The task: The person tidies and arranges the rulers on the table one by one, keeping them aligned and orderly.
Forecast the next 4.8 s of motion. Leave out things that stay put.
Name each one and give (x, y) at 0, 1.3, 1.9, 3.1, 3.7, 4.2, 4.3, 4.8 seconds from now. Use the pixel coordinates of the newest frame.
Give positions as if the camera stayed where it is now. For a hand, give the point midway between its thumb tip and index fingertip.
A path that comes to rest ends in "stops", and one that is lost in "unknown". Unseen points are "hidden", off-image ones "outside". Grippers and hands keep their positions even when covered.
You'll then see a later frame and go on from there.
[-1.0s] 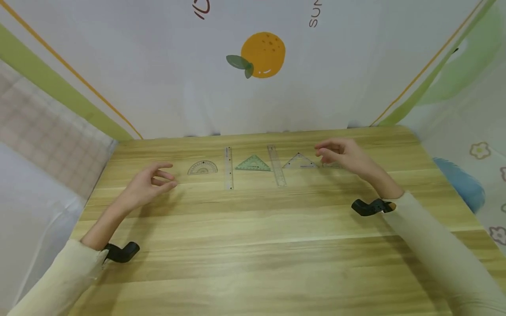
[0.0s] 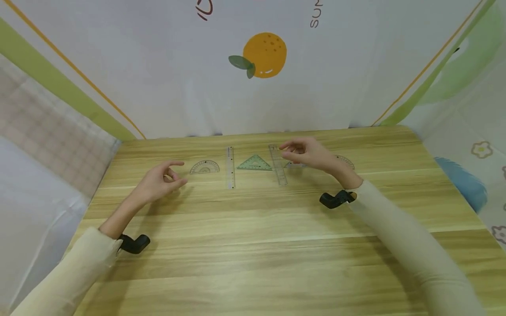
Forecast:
right hand: (278, 153) (240, 160) (227, 165) (212, 165) stops

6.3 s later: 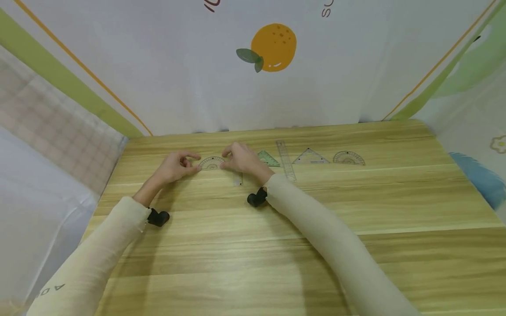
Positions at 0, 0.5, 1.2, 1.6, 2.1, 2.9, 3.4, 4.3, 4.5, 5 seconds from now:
clear plastic protractor: (212, 163) (212, 163) (211, 163) (212, 162) (210, 163) (207, 162) (207, 156) (212, 149) stops
right hand: (217, 161) (215, 163) (216, 163) (216, 162) (218, 167) (218, 167) (219, 159) (224, 156) stops

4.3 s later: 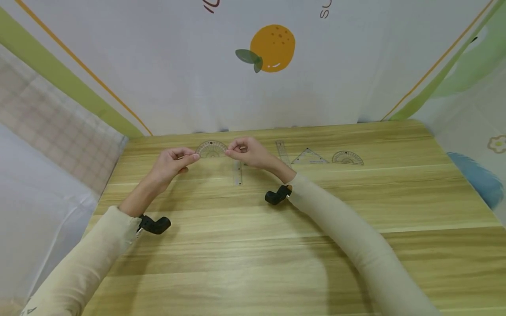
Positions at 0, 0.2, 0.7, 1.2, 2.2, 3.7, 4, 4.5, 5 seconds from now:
clear plastic protractor: (212, 149) (213, 147) (215, 149) (219, 150) (225, 155) (224, 171) (220, 173) (217, 181) (215, 188)
left hand: (195, 158) (195, 156) (198, 158) (201, 159) (207, 163) (205, 179) (200, 182) (197, 190) (194, 198)
right hand: (224, 155) (224, 155) (227, 155) (230, 157) (239, 162) (237, 179) (233, 182) (230, 189) (228, 196)

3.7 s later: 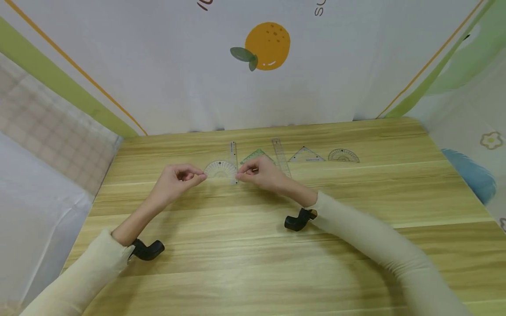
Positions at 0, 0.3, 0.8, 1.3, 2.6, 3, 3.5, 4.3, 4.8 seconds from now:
clear plastic protractor: (221, 170) (217, 173) (214, 180) (211, 188) (211, 201) (211, 202) (210, 203) (209, 207) (209, 208)
left hand: (201, 178) (196, 182) (193, 190) (190, 197) (190, 211) (190, 212) (189, 212) (188, 217) (188, 218)
right hand: (234, 178) (230, 181) (226, 188) (224, 196) (224, 210) (225, 211) (222, 211) (223, 216) (222, 217)

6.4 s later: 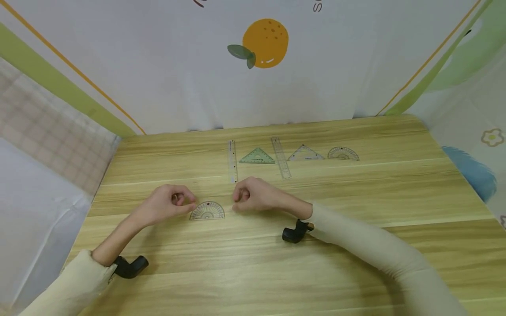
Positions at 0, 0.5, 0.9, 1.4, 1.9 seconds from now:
left hand: (191, 207) (197, 204) (202, 201) (208, 194) (221, 188)
right hand: (231, 207) (236, 204) (239, 201) (245, 195) (259, 187)

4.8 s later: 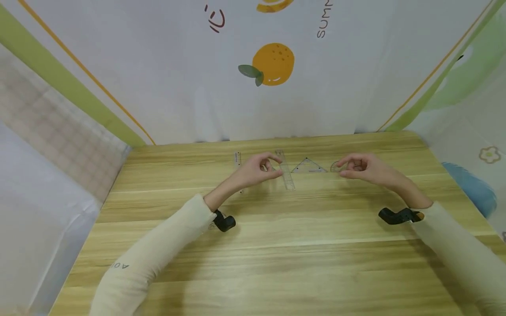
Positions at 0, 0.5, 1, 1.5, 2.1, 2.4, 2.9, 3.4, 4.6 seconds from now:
left hand: (279, 168) (289, 169) (308, 165) (322, 160) (329, 157) (332, 156) (334, 158) (335, 158) (336, 162)
right hand: (337, 171) (343, 169) (349, 166) stops

